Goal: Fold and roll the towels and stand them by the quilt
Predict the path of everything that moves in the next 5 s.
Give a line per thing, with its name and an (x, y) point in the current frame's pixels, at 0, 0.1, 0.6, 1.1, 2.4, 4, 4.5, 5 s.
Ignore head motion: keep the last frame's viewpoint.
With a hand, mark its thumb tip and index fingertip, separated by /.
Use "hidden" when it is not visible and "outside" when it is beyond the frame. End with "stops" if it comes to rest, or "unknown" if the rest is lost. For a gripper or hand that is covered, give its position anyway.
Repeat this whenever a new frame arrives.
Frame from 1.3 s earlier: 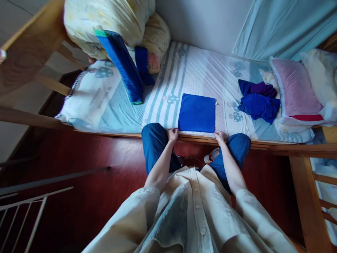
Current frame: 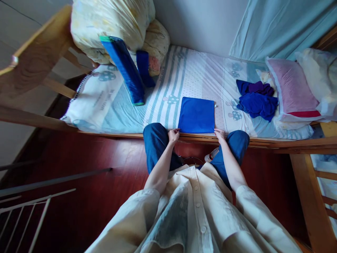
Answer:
left hand: (178, 132)/(180, 129) (179, 132)/(180, 128) (179, 127)/(179, 126) (179, 122)/(178, 122) (179, 125)/(179, 128) unknown
right hand: (214, 131)/(213, 129) (214, 130)/(213, 127) (211, 131)/(211, 128) (211, 123)/(212, 124) (211, 129)/(211, 132) stops

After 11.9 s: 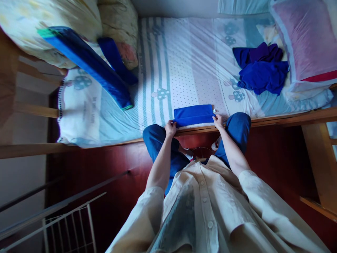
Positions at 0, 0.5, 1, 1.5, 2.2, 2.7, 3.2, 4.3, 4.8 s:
left hand: (175, 122)/(174, 121) (175, 121)/(175, 122) (174, 122)/(174, 122) (176, 123)/(175, 118) (177, 126)/(180, 118) (175, 127)/(178, 121) (175, 119)/(174, 118) (178, 120)/(173, 117) (176, 115)/(174, 116)
right hand: (213, 116)/(212, 117) (213, 115)/(212, 117) (214, 116)/(213, 118) (212, 115)/(211, 113) (212, 119)/(206, 114) (213, 121)/(209, 117) (210, 114)/(211, 116) (208, 119)/(208, 111) (201, 142)/(198, 134)

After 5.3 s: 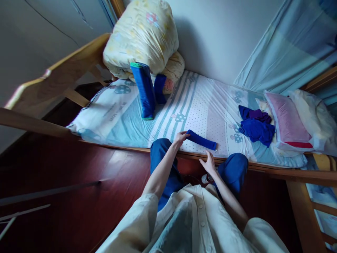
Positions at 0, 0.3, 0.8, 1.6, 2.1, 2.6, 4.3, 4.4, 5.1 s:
blue square towel with white tag: (202, 141) (199, 135) (167, 120) (136, 99) (141, 103) (144, 101) (145, 105) stops
left hand: (192, 134)/(188, 132) (196, 128)/(196, 124) (168, 117)/(164, 107) (148, 117)/(142, 113) (151, 119)/(144, 116) (151, 119)/(143, 113) (168, 144)/(167, 143) stops
right hand: (201, 158)/(203, 149) (194, 133)/(199, 119) (163, 115)/(170, 116) (119, 90)/(130, 90) (132, 100)/(137, 95) (138, 99)/(142, 94) (240, 141)/(243, 139) (242, 138)/(246, 136) (249, 135)/(250, 134)

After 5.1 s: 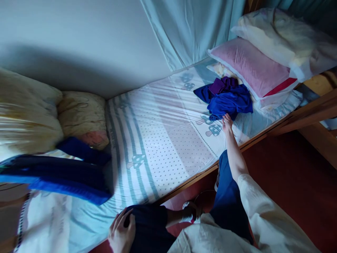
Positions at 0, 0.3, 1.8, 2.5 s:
crumpled blue towel: (228, 105) (228, 107) outside outside
left hand: (133, 213)/(134, 208) (131, 213)/(133, 208) outside unknown
right hand: (224, 115)/(225, 111) (214, 125)/(214, 119) (214, 202)/(206, 201) (248, 183)/(235, 173)

